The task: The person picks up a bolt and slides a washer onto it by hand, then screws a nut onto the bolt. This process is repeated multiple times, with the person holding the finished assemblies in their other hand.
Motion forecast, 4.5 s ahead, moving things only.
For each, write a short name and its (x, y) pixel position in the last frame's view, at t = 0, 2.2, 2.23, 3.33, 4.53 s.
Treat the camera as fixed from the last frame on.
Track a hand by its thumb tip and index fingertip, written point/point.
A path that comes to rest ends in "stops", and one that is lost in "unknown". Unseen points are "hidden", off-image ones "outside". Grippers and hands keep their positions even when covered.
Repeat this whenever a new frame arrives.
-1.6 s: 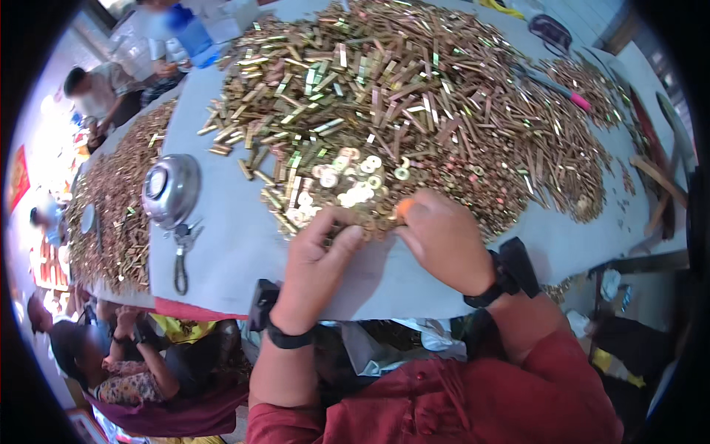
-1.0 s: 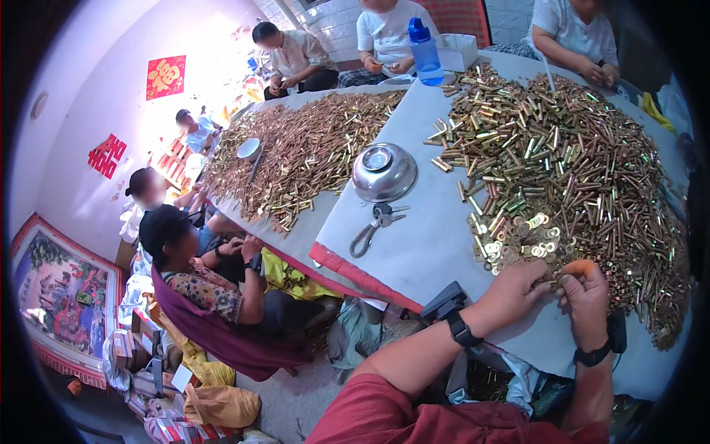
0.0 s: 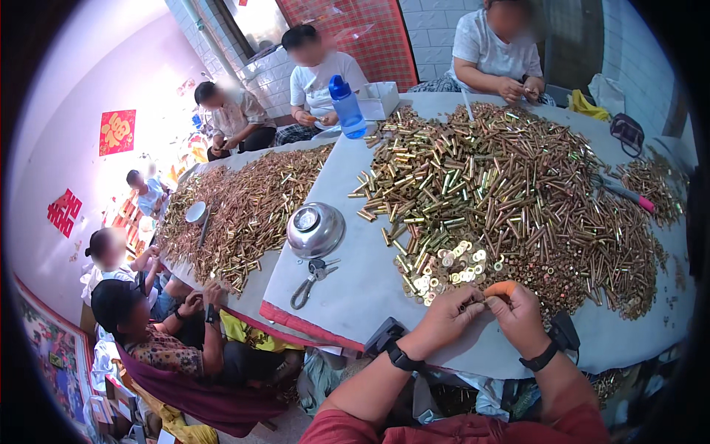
left hand: (481, 308)/(481, 301) (476, 305)/(474, 301) (476, 305)/(474, 302) (468, 297)/(468, 296) (411, 277)/(392, 284)
right hand: (491, 300)/(492, 293) (490, 293)/(481, 291) (489, 296)/(482, 293) (485, 295)/(485, 289) (516, 274)/(508, 264)

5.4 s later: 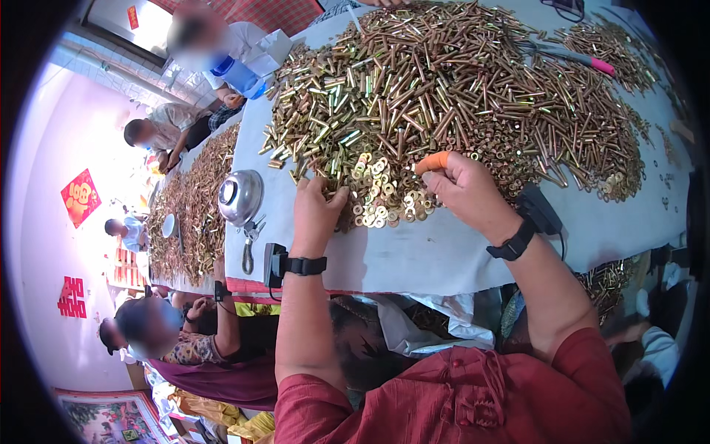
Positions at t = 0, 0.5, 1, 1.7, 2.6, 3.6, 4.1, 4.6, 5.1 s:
bunch of brass sleeves: (318, 184) (309, 184) (319, 195) (344, 202) (349, 195) (358, 202) (368, 240) (362, 222) (357, 209)
flat brass washer: (416, 168) (412, 176) (377, 222) hidden hidden hidden hidden hidden hidden
left hand: (343, 190)/(324, 186) (308, 180)/(310, 177) (299, 187)/(318, 170) (348, 190)/(346, 181) (347, 186)/(348, 171) (332, 185)/(361, 175) (375, 220)/(377, 201) (386, 220)/(389, 202) (368, 210)/(374, 197)
right hand: (425, 180)/(419, 172) (419, 180)/(413, 174) (385, 224)/(377, 219) (358, 226)/(374, 212) (363, 218)/(372, 201) (371, 212)/(369, 184) (371, 248)/(350, 209) (379, 241)/(362, 208) (460, 141)/(467, 117)

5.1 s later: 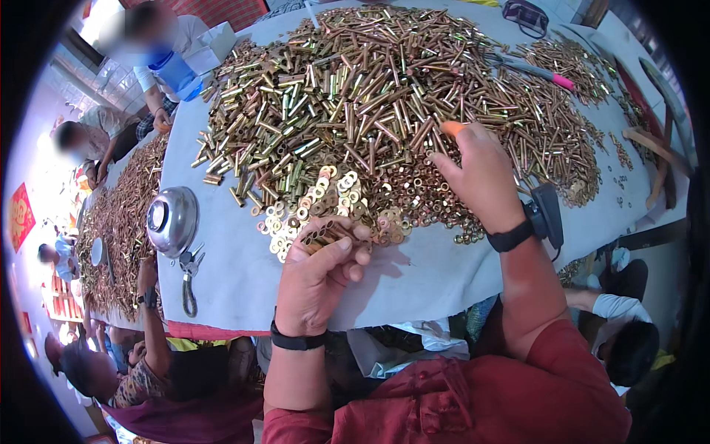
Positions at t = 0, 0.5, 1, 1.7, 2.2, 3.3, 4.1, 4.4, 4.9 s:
bunch of brass sleeves: (327, 238) (316, 240) (317, 241) (322, 235) (342, 242) (337, 236) (341, 230) (358, 231) (364, 235)
brass bolt: hidden (437, 155) (413, 192) (374, 248) (377, 237) (366, 230) (373, 229) (376, 228) (382, 232)
left hand: (342, 238)/(346, 221) (340, 239)/(335, 224) (341, 236)/(333, 225) (341, 235)/(333, 222) (358, 244)/(351, 229) (356, 236)/(359, 218) (360, 232)/(353, 218) (374, 241)/(368, 226) (381, 247)/(376, 230)
right hand: (438, 154)/(446, 129) (435, 154)/(442, 143) (460, 139)/(461, 132) (389, 254)/(386, 246) (390, 238)/(386, 227) (374, 259)/(365, 212) (395, 207)/(399, 204) (387, 229)/(389, 228) (393, 227)/(393, 219)

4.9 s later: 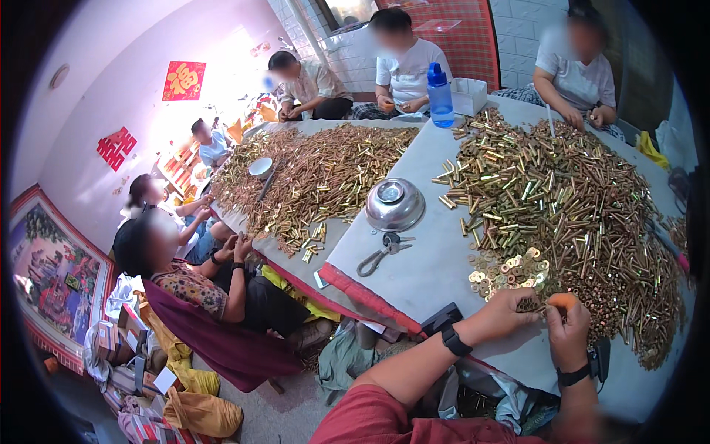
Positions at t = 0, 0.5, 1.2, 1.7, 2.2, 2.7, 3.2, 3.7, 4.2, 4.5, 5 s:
bunch of brass sleeves: (528, 304) (526, 300) (513, 289) (513, 288) (516, 290) (515, 290) (514, 291) (520, 300) stops
left hand: (533, 318)/(536, 306) (540, 310)/(539, 304) (528, 297)/(524, 292) (526, 296)/(522, 292) (525, 299)/(524, 292) (525, 299)/(522, 295) (524, 299)/(521, 294) (529, 311)/(527, 301) (530, 316)/(527, 306) stops

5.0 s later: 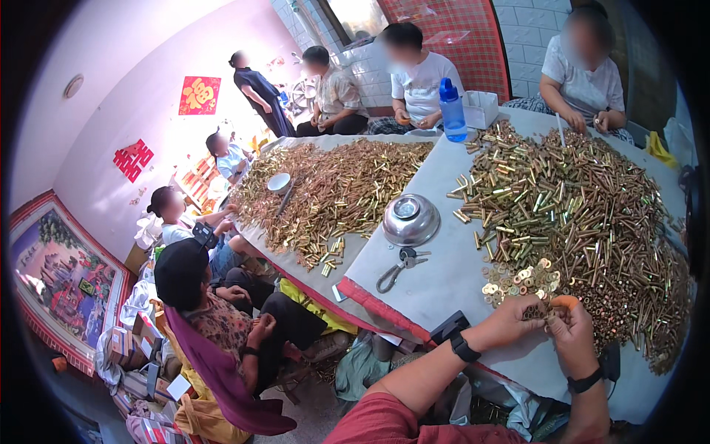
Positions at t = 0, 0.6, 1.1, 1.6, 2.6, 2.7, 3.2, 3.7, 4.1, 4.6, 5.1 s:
bunch of brass sleeves: (534, 312) (521, 298) (520, 302) (521, 308) (515, 294) (513, 292) (509, 286) (517, 286) (527, 296) (521, 292) (522, 298)
brass bolt: hidden hidden hidden hidden hidden (605, 281) (554, 297) (550, 297) (544, 306) hidden hidden
left hand: (542, 325)/(541, 315) (536, 305)/(534, 302) (535, 309)/(533, 304) (534, 321)/(533, 316) (530, 296)/(530, 297) (527, 293)/(529, 295) (526, 286)/(524, 282) (530, 283)/(527, 284) (540, 294)/(537, 294) (536, 292)/(534, 293) (538, 300)/(535, 299)
right hand: (550, 316)/(553, 314) (553, 303)/(547, 297) (556, 302)/(547, 299) (565, 304)/(563, 296) (601, 289)/(601, 281) (601, 287)/(603, 278) (563, 302)/(565, 290) (561, 305)/(563, 295) (539, 319)/(548, 318) (543, 323)/(551, 313) (552, 319)/(558, 314)

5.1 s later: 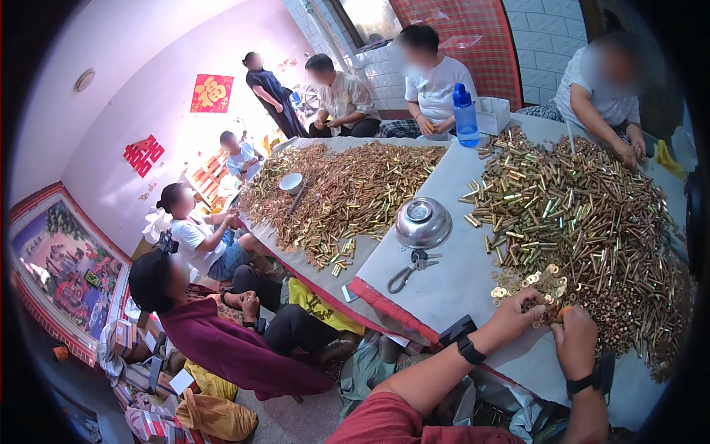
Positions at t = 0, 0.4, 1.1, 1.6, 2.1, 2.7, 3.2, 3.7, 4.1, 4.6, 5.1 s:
bunch of brass sleeves: (529, 304) (530, 305) (537, 316) (521, 310) (524, 319) (524, 311) (540, 315) stops
left hand: (545, 307)/(542, 305) (544, 311)/(540, 309) (546, 324)/(544, 316) (535, 320)/(535, 315) (536, 328)/(536, 324) (531, 317)/(530, 314) (547, 324)/(545, 318) stops
right hand: (558, 325)/(564, 321) (575, 315)/(577, 304) (558, 315)/(556, 312) (552, 315)/(550, 306) (554, 325)/(552, 314) (555, 335)/(558, 332) (574, 311)/(576, 308) (558, 319)/(563, 313) (557, 325)/(559, 318) (576, 320)/(577, 314) (559, 316)/(560, 311)

